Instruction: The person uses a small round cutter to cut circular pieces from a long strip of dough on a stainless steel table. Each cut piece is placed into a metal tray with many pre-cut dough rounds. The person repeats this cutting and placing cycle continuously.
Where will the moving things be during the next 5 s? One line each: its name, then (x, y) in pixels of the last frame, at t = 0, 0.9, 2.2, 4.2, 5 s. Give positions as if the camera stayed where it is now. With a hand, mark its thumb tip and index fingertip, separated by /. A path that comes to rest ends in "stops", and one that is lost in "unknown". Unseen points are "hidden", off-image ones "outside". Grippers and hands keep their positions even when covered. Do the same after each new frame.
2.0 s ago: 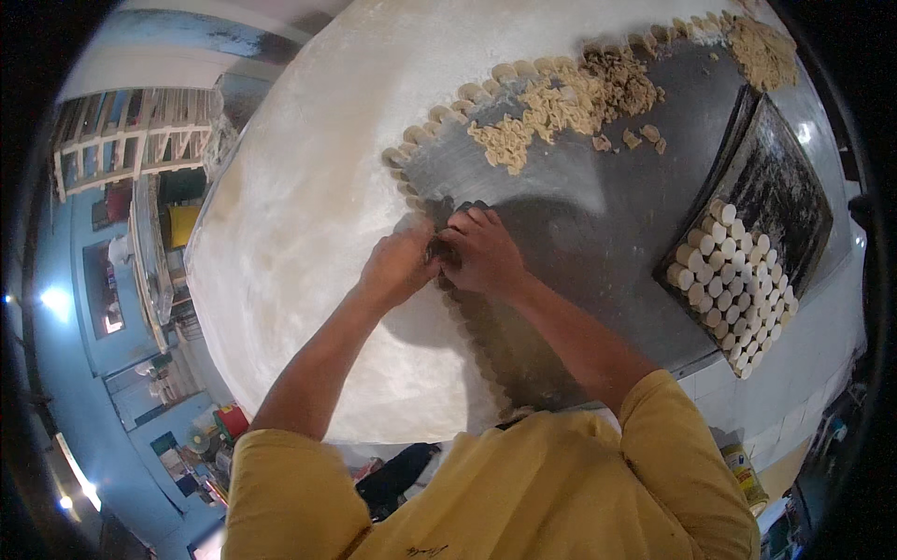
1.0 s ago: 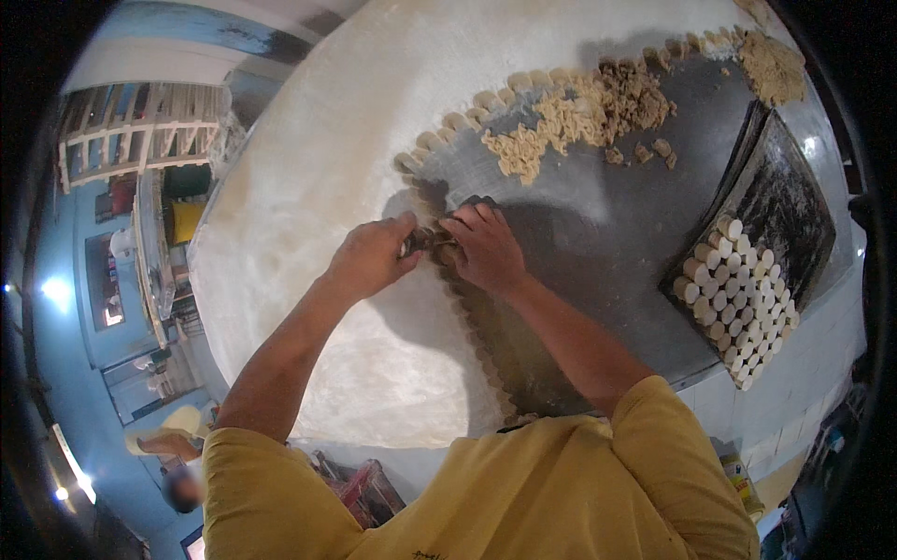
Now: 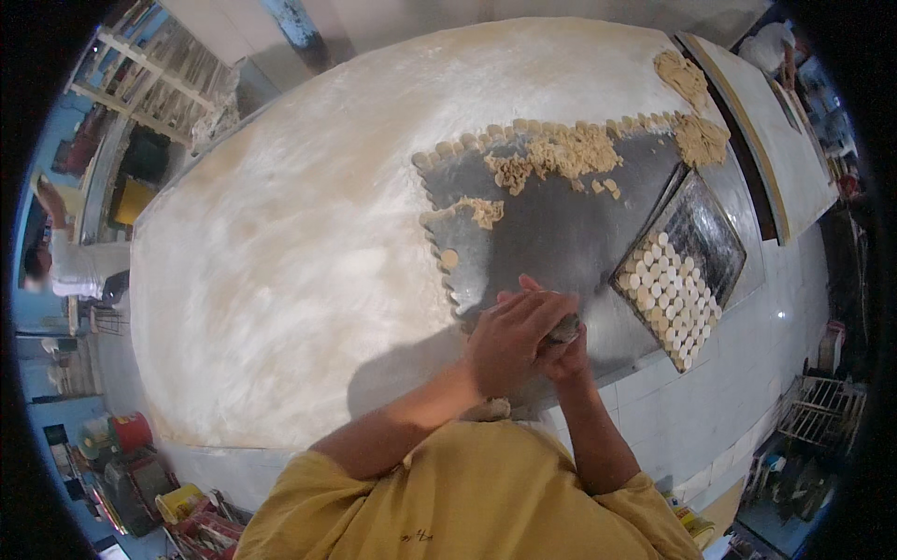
small round metal dough cutter: (563, 328) (501, 269) (622, 223) (420, 224) (415, 202)
single dough round: (448, 259) (522, 271) (640, 224) hidden hidden
left hand: (557, 334)/(565, 299) (513, 276)/(504, 269) (633, 231)/(625, 222) (421, 231)/(419, 212) (415, 207)/(412, 186)
right hand: (558, 303)/(525, 286) (666, 251)/(661, 226) (665, 239)/(657, 229) (448, 221)/(443, 201) (430, 219)/(430, 205)

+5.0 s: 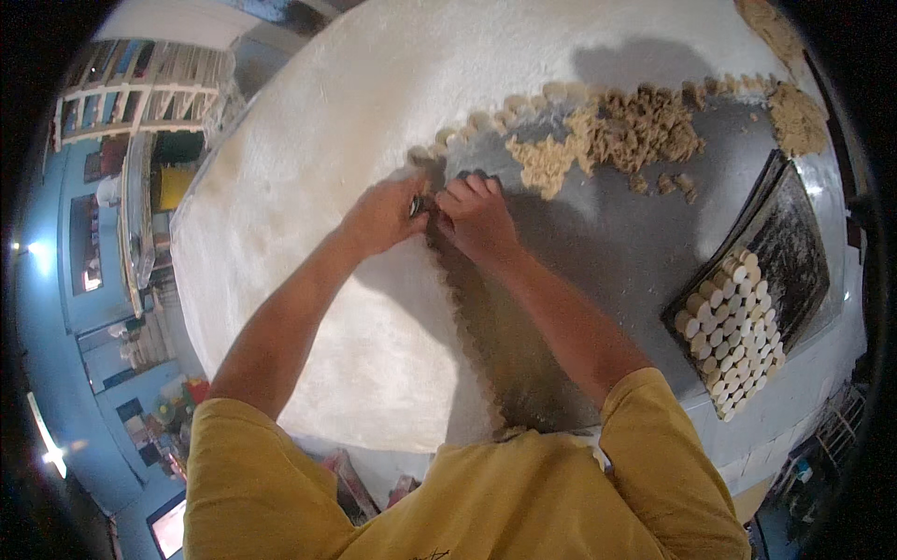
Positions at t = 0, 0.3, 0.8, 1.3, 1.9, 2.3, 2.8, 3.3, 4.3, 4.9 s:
small round metal dough cutter: (423, 206) (462, 259) (629, 400) (592, 412) (578, 404) (524, 393) (388, 198) (419, 186) (410, 178) (658, 377)
stack of cut dough rounds: hidden hidden hidden (760, 231) (741, 230) hidden hidden hidden hidden hidden
left hand: (423, 213)/(418, 185) (459, 262)/(458, 242) (632, 392)/(640, 362) (602, 410)/(587, 376) (583, 407)/(568, 372) (539, 397)/(515, 373) (394, 209)/(374, 187) (422, 195)/(415, 168) (423, 199)/(424, 174) (652, 376)/(670, 341)
right hand: (446, 221)/(444, 205) (504, 304)/(492, 281) (629, 344)/(601, 306) (746, 231)/(753, 208) (742, 235)/(739, 221) (751, 230)/(752, 205) (497, 288)/(494, 250) (444, 202)/(443, 182) (452, 189)/(444, 157) (644, 312)/(603, 302)

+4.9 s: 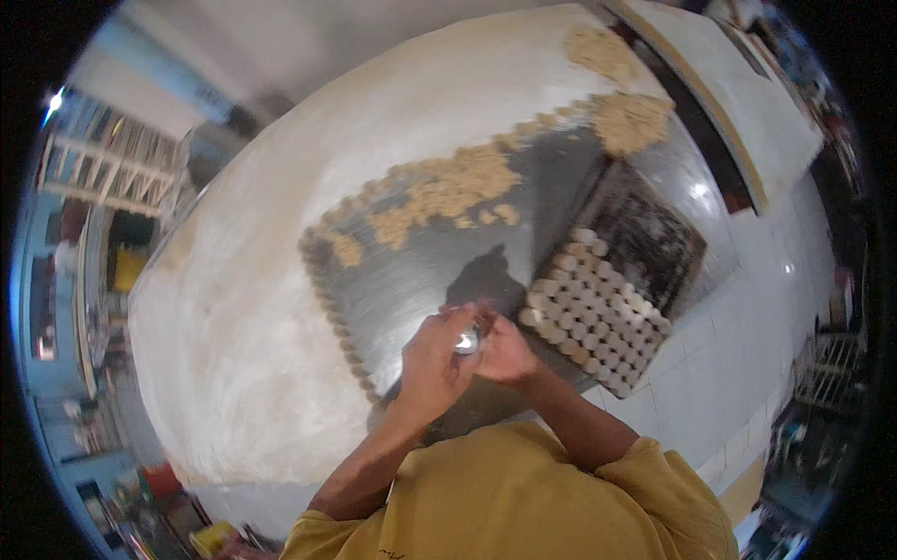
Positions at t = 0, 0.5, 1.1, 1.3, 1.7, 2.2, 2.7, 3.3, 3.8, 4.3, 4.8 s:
small round metal dough cutter: (469, 337) (480, 368) (451, 387) (455, 392) (427, 420) (356, 443) (389, 442) (399, 434) (379, 430) (388, 432) (491, 428)
left hand: (471, 341)/(461, 304) (491, 369)/(473, 337) (457, 392)/(434, 359) (460, 398)/(438, 366) (441, 427)/(416, 413) (363, 449)/(343, 438) (392, 449)/(377, 433) (399, 441)/(394, 428) (380, 440)/(370, 419) (392, 432)/(387, 420) (495, 429)/(495, 405)
right hand: (479, 311)/(447, 313) (597, 257)/(603, 239) (606, 252)/(598, 240) (575, 230)/(565, 221) (541, 231)/(536, 215) (422, 443)/(415, 422) (419, 439)/(417, 426) (419, 404)/(411, 392) (417, 414)/(412, 401) (411, 409)/(404, 391) (495, 381)/(471, 376)

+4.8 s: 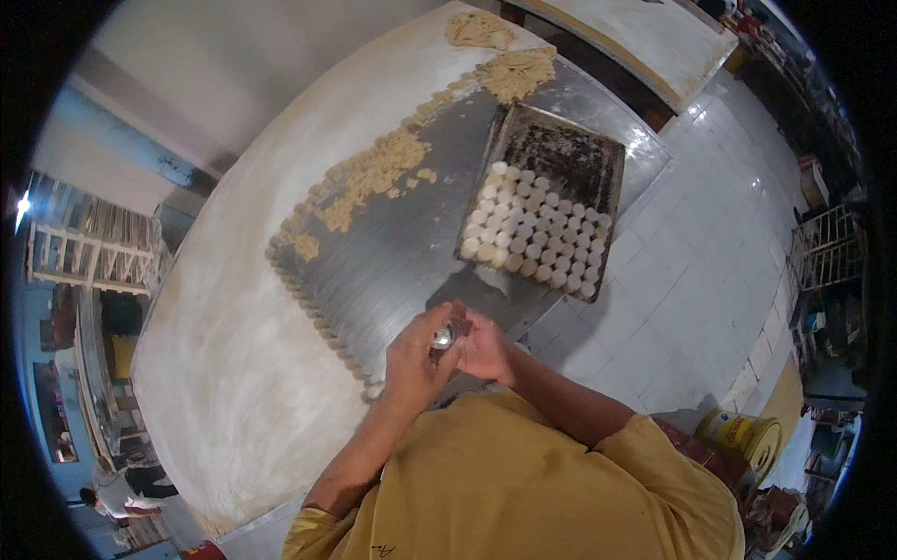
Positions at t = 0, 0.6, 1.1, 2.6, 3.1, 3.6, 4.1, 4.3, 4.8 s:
small round metal dough cutter: (447, 335) (442, 307) (416, 343) (368, 385) (335, 387) (353, 389) (335, 371) (336, 371) (333, 354)
left hand: (454, 337)/(441, 307) (447, 311)/(423, 283) (421, 347)/(398, 319) (366, 394)/(357, 373) (340, 396)/(328, 384) (356, 393)/(350, 378) (340, 381)/(328, 367) (343, 374)/(335, 359) (330, 352)/(320, 335)
right hand: (455, 312)/(432, 314) (543, 198)/(541, 186) (558, 194)/(554, 190) (381, 392)/(374, 379) (385, 376)/(372, 364) (373, 369)/(364, 361) (372, 375)/(361, 362) (358, 373)/(355, 362) (362, 357)/(352, 341)

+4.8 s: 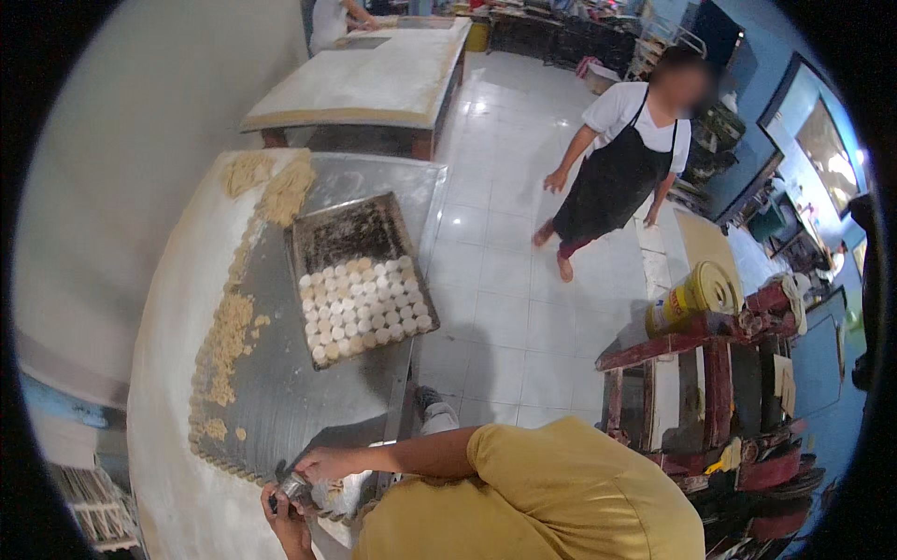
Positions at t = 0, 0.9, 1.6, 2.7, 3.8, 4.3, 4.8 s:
small round metal dough cutter: (287, 491) (340, 389) (358, 454) (302, 486) (299, 492) (334, 438) (322, 417)
left hand: (283, 490)/(269, 483) (344, 384)/(315, 377) (366, 449)/(344, 456) (307, 490)/(290, 478) (301, 489)/(288, 477) (339, 439)/(314, 420) (333, 409)/(305, 399)
right hand: (309, 480)/(296, 473) (388, 250)/(376, 235) (417, 252)/(407, 241) (315, 479)/(303, 474) (303, 469)/(284, 462) (360, 443)/(332, 419) (394, 244)/(388, 231)

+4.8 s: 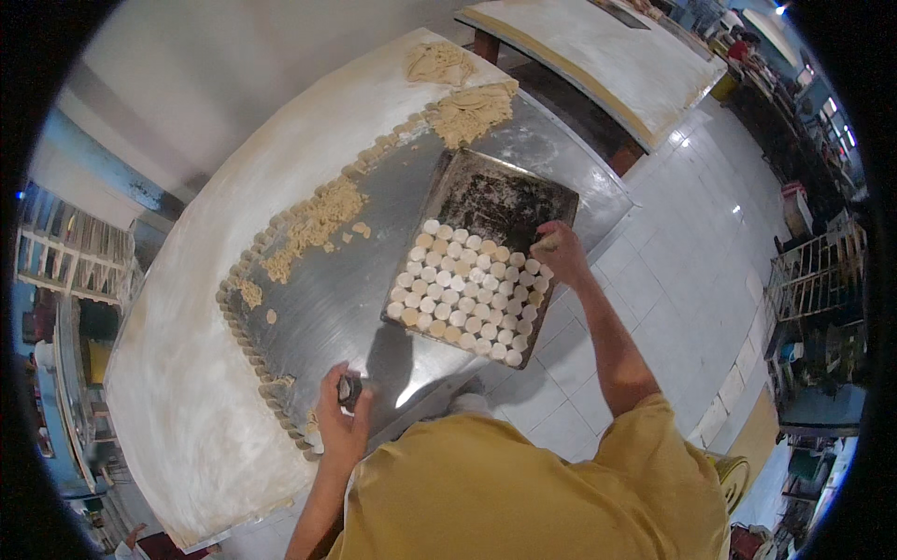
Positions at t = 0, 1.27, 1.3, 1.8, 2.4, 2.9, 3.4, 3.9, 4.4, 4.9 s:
small round metal dough cutter: (350, 391) (300, 469) (303, 470) (320, 457) (300, 457) (308, 445) (290, 448) (299, 438) (287, 432) (371, 353)
stack of cut dough rounds: hidden hidden hidden hidden hidden hidden hidden hidden (312, 423) (460, 326)
left hand: (366, 390)/(345, 363) (305, 476)/(286, 467) (309, 475)/(290, 465) (325, 465)/(322, 452) (303, 464)/(287, 452) (313, 458)/(308, 444) (291, 456)/(277, 445) (303, 443)/(295, 430) (280, 433)/(273, 404) (377, 364)/(344, 327)
right hand: (533, 254)/(537, 237) (343, 470)/(331, 448) (344, 470)/(333, 449) (350, 469)/(341, 457) (331, 445)/(315, 424) (326, 447)/(318, 436) (330, 441)/(318, 434) (322, 442)/(317, 436) (318, 429)/(307, 408) (462, 328)/(454, 302)

